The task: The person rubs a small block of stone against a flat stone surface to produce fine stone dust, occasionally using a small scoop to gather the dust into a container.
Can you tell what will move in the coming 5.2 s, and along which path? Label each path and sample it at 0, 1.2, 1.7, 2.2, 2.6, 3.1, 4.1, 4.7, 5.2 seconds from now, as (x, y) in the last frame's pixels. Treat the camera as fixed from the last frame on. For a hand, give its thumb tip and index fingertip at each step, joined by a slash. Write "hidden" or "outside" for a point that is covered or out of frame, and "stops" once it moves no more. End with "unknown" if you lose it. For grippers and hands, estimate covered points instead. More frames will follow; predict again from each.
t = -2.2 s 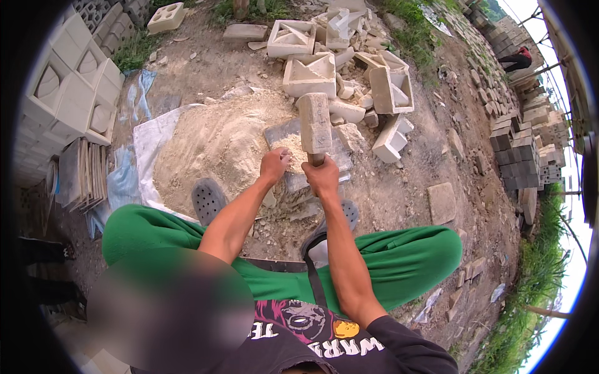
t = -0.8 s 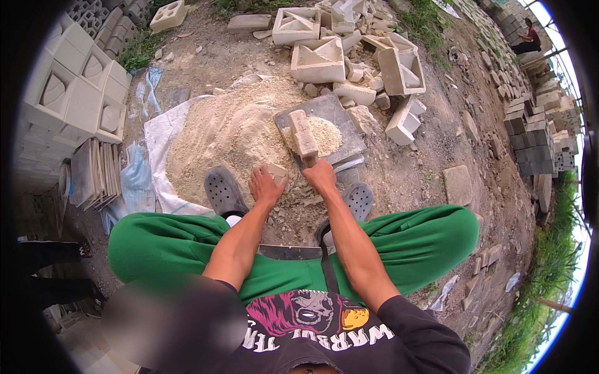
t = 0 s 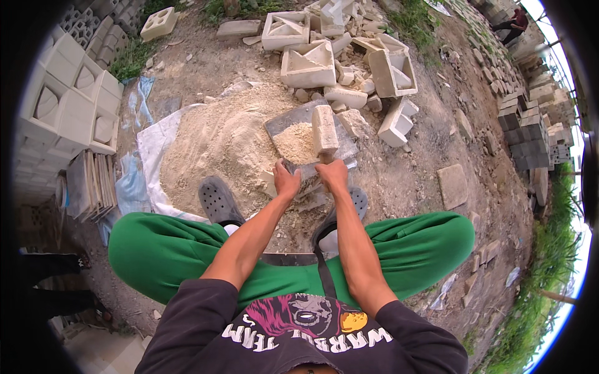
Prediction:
wooden block mallet: (325, 130) (315, 128) (306, 124) (321, 129) (337, 133) (359, 116) (291, 151) (290, 144) (288, 137)
flat gray square tile: (309, 137) (310, 140) (309, 137) (311, 139) (312, 138) (303, 138) (238, 129) stops
left hand: (299, 170)/(282, 160) (302, 167)/(295, 165) (278, 150)/(283, 153) (285, 158)/(288, 166) (297, 162)/(299, 168) (280, 148)/(282, 158) (218, 143)/(224, 154) (213, 142)/(222, 150) (214, 147)/(223, 152)
right hand: (319, 169)/(327, 171) (311, 163)/(318, 159) (305, 164)/(314, 160) (315, 165)/(325, 162) (327, 170)/(333, 174) (343, 159)/(349, 163) (296, 193)/(306, 188) (293, 188)/(301, 187) (287, 181)/(296, 178)

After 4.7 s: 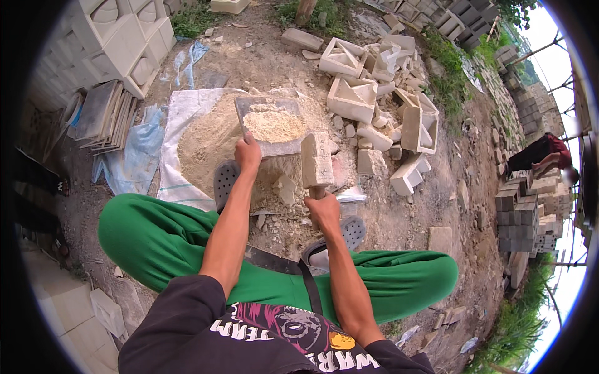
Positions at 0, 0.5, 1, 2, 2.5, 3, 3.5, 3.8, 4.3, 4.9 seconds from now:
wooden block mallet: (317, 160) (317, 153) (319, 147) (287, 160) (284, 162) (360, 168) (344, 179) stops
flat gray square tile: (272, 125) (272, 129) (268, 126) (253, 130) (257, 125) (320, 141) (330, 166) stops
small cream stone chunk: (285, 189) (285, 189) (285, 189) hidden hidden hidden (289, 187) (284, 188) (287, 182) (314, 166)
left hand: (248, 131)/(251, 143) (246, 137)/(250, 144) (243, 129)/(243, 131) (221, 149)/(225, 147) (226, 144)/(231, 144) (297, 151)/(287, 144) (288, 183)/(282, 178) (291, 197)/(270, 180) (294, 192)/(277, 171) (314, 179)/(308, 153)
right hand: (307, 199)/(313, 201) (303, 191)/(311, 192) (303, 183)/(309, 186) (280, 190)/(287, 184) (279, 189)/(287, 179) (334, 190)/(338, 193) (327, 204)/(328, 212) (320, 204)/(327, 209) stops

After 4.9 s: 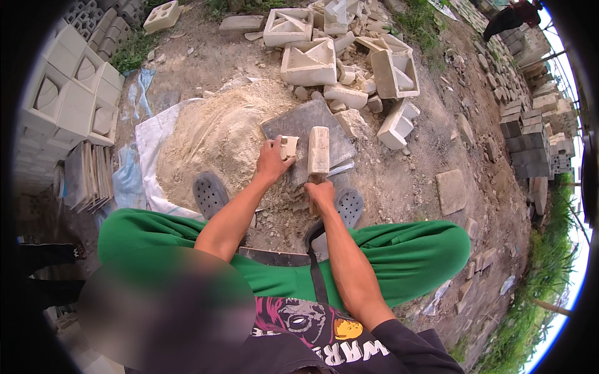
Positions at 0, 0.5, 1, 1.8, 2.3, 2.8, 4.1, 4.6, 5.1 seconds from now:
wooden block mallet: (319, 151) (310, 127) (322, 114) (306, 137) (309, 126) (312, 117) (304, 138) (306, 134) (311, 128)
right hand: (308, 185)/(315, 187) (300, 164)/(306, 164) (307, 151)/(312, 152) (303, 168)/(308, 168) (302, 161)/(309, 161) (302, 151)/(309, 150) (301, 171)/(309, 171) (301, 165)/(309, 165) (299, 162)/(306, 161)

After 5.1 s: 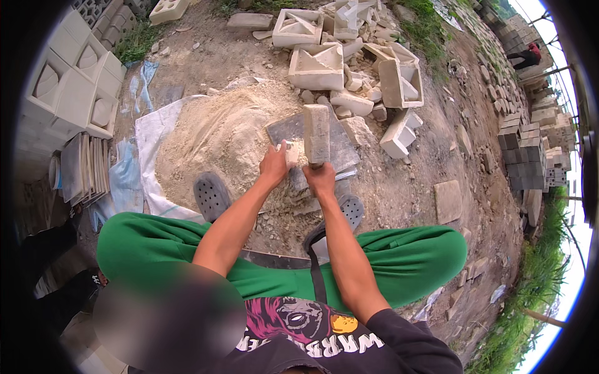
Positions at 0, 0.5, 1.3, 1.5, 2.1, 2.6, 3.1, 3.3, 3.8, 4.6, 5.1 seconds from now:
wooden block mallet: (316, 134) (318, 125) (323, 143) (326, 143) (323, 143) (326, 144) (324, 144) (324, 144) (327, 144) (306, 144) (312, 133)
left hand: (291, 164)/(283, 141) (293, 164)/(281, 141) (291, 165)/(275, 137) (294, 163)/(290, 141) (297, 158)/(301, 144) (294, 155)/(293, 141) (285, 157)/(285, 142) (280, 159)/(281, 146) (292, 166)/(290, 160) (285, 158)/(288, 147) (278, 161)/(287, 149)
right hand: (304, 167)/(310, 166) (305, 164)/(313, 162) (310, 178)/(316, 181) (312, 176)/(318, 179) (308, 176)/(318, 179) (310, 177)/(317, 179) (310, 176)/(316, 178) (309, 177)/(316, 179) (309, 177)/(316, 181) (306, 178)/(315, 177) (304, 167)/(312, 168)

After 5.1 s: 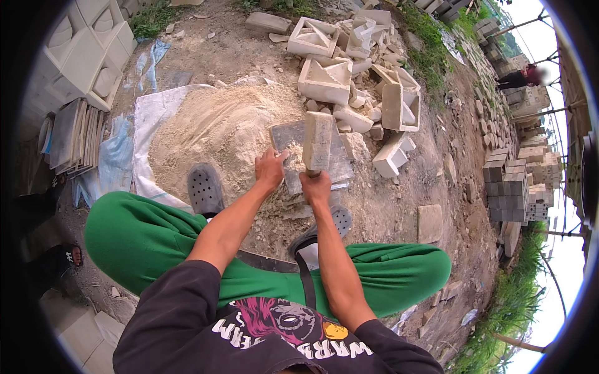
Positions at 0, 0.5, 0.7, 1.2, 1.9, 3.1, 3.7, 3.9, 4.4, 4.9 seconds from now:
wooden block mallet: (317, 141) (320, 139) (309, 149) (307, 152) (334, 156) (309, 152) (310, 150) (333, 150) (326, 142) (334, 134)
left hand: (279, 163)/(289, 152) (280, 162)/(289, 151) (282, 161)/(290, 151) (283, 162)/(289, 152) (288, 161)/(287, 141) (276, 153)/(275, 144) (275, 148)/(274, 141) (294, 158)/(296, 151) (293, 160)/(292, 151) (294, 161)/(292, 155)
right hand: (305, 173)/(311, 175) (304, 171)/(312, 174) (302, 182)/(309, 184) (301, 181)/(309, 183) (314, 185)/(319, 190) (302, 187)/(309, 185) (300, 185)/(308, 189) (313, 180)/(316, 187) (310, 172)/(317, 172) (312, 167)/(320, 167)

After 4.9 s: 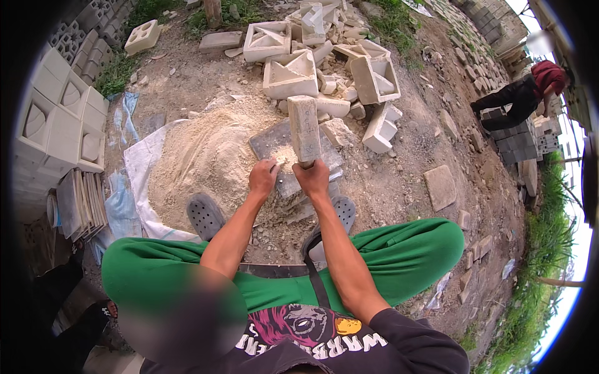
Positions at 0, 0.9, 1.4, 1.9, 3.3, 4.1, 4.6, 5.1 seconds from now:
wooden block mallet: (304, 129) (290, 144) (289, 148) (291, 150) (292, 141) (317, 150) (317, 150) (287, 154)
left hand: (277, 167)/(274, 161) (275, 166)/(271, 160) (275, 167)/(271, 160) (274, 165)/(270, 161) (274, 168)/(266, 162) (281, 171)/(278, 170) (279, 160)/(277, 149) (266, 168)/(266, 158)
right hand: (293, 168)/(302, 165) (291, 180)/(302, 178) (293, 184)/(300, 179) (292, 189)/(301, 185) (291, 180)/(297, 175) (305, 183)/(312, 188) (307, 182)/(313, 187) (289, 185)/(298, 183)

